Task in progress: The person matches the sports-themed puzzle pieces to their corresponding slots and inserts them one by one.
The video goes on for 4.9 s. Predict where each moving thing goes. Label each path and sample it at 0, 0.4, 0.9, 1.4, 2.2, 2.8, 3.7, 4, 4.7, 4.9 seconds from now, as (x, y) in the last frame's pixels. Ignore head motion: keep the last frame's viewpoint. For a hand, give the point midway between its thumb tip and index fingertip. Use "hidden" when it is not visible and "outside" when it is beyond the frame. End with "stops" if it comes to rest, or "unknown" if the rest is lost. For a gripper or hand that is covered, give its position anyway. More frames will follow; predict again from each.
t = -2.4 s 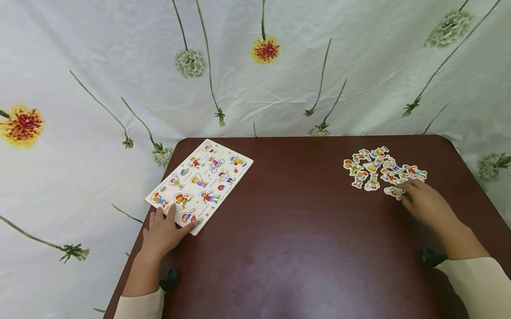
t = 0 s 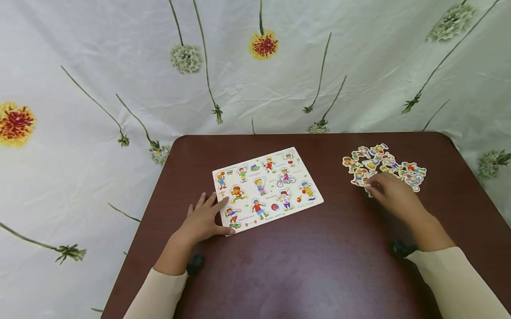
sports puzzle board: (266, 189) (289, 191) (300, 191) (304, 192) stops
tennis player puzzle piece: (370, 185) (356, 181) (341, 174) (335, 170) stops
left hand: (221, 213) (238, 209) (249, 207) (251, 206) unknown
right hand: (356, 186) (343, 180) (330, 174) (325, 171) (324, 171) (327, 167) (352, 172) (349, 176) stops

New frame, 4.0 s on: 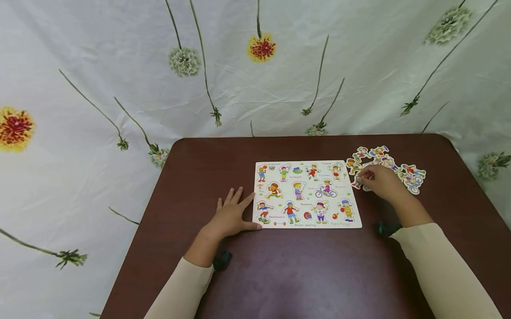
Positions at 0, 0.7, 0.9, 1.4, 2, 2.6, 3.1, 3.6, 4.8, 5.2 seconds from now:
basketball player puzzle piece: (359, 181) (360, 180) (358, 177) (333, 174) (299, 172) (269, 172) (262, 173) stops
right hand: (348, 178) (349, 178) (346, 176) (322, 174) (287, 173) (256, 173) (251, 174) (251, 174) (256, 165) (269, 164)

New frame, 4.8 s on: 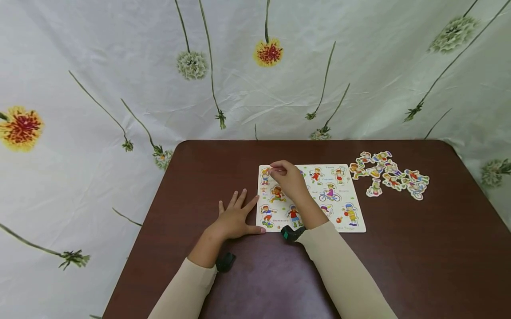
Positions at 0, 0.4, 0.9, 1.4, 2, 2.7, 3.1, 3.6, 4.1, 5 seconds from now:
rope-skipping child puzzle piece: (374, 188) (374, 188) (374, 188) (374, 188) (374, 188) (374, 188) (375, 189) (372, 184) (362, 178) (314, 174)
right hand: (260, 168) (274, 167) (304, 164) (342, 167) (364, 174) (364, 185) (364, 185) (363, 181) (351, 179) (303, 174)

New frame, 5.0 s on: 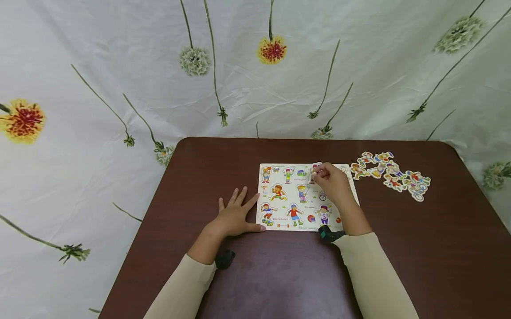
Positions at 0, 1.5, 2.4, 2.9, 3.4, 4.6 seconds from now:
rope-skipping child puzzle piece: (315, 174) (289, 175) stops
right hand: (303, 173) (277, 175) (281, 167) (294, 163) (320, 159) (345, 170)

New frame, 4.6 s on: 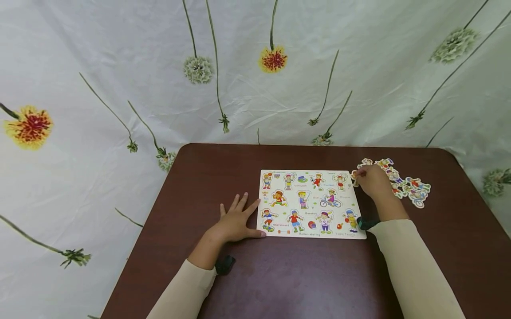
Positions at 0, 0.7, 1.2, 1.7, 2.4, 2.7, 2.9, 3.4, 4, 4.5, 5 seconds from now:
running child puzzle piece: (359, 177) (359, 178) (357, 176) (340, 180) (312, 187) (296, 190) (288, 192) (278, 197) stops
right hand: (346, 176) (348, 176) (347, 175) (331, 180) (302, 187) (288, 190) (279, 192) (268, 197) (266, 198) (266, 196) (272, 181)

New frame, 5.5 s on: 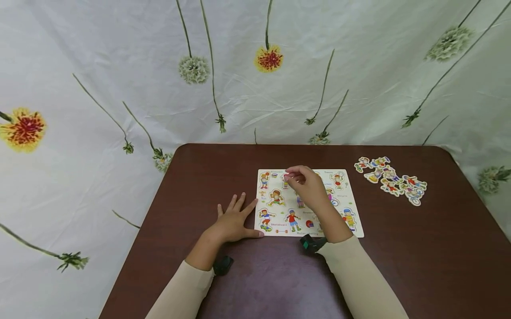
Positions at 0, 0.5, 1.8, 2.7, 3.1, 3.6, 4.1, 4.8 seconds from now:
soccer player puzzle piece: (390, 187) (390, 187) hidden (390, 186) (390, 186) (383, 184) (368, 182) (342, 181)
right hand: (276, 174) (293, 168) (369, 174) (378, 183) (378, 184) (372, 182) (358, 180) (333, 179)

